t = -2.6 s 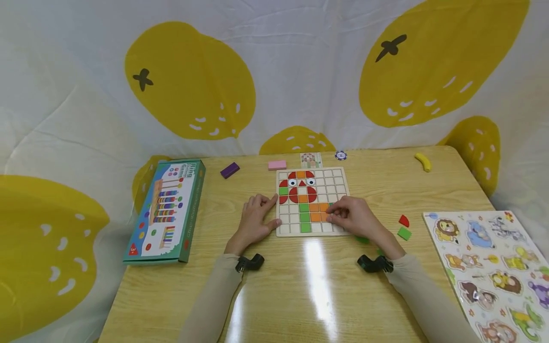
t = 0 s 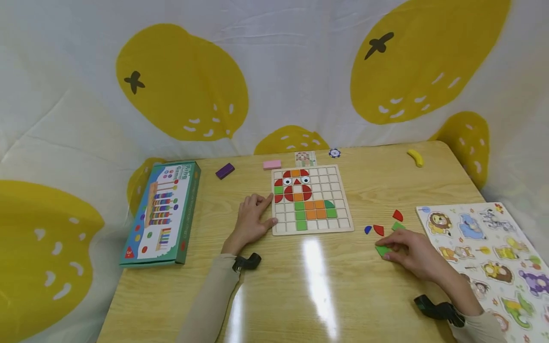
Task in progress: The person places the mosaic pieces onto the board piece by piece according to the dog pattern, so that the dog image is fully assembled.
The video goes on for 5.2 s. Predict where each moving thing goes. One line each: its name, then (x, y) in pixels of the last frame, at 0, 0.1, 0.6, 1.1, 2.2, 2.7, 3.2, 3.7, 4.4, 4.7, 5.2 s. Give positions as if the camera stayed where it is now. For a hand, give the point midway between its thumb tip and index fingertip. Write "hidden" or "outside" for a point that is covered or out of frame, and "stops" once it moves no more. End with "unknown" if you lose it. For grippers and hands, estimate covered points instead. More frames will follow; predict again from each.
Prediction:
green square tile: (383, 251) (385, 250) (346, 216) (335, 220) stops
red quarter-circle tile: (398, 215) (398, 215) (398, 215) (398, 215) (397, 215) (382, 204) (326, 169) (314, 179) stops
green square tile: (398, 227) (398, 227) (398, 227) (398, 227) (398, 227) (398, 227) (398, 227) (398, 227) (398, 227) (390, 226) (357, 189)
right hand: (382, 254) (384, 253) (350, 218) (336, 224) (400, 217) (385, 205) (329, 170) (315, 181) (379, 216) (390, 229) (358, 193)

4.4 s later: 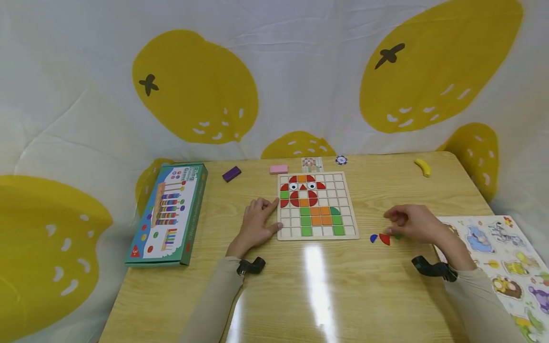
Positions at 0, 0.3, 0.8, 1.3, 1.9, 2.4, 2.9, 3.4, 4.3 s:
green square tile: (398, 235) (398, 235) (364, 196) (326, 186) (322, 193) stops
red quarter-circle tile: (385, 239) (385, 239) (385, 239) hidden hidden hidden (384, 237) (390, 232) (333, 194)
right hand: (385, 224) (396, 238) (365, 200) (326, 186) (325, 193) (339, 192) (377, 236) (387, 237) (332, 196)

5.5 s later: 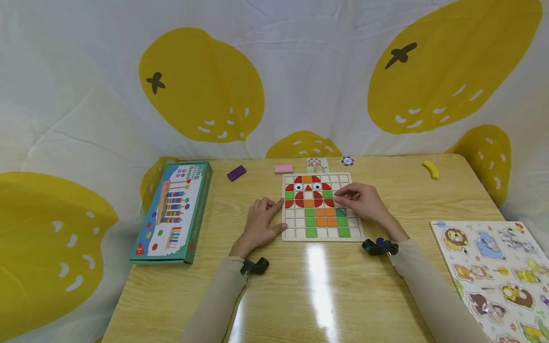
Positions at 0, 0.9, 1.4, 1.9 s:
small blue semicircle tile: (380, 241) (382, 234) (362, 209) (350, 212)
right hand: (337, 200) (384, 237) (365, 210) (352, 211)

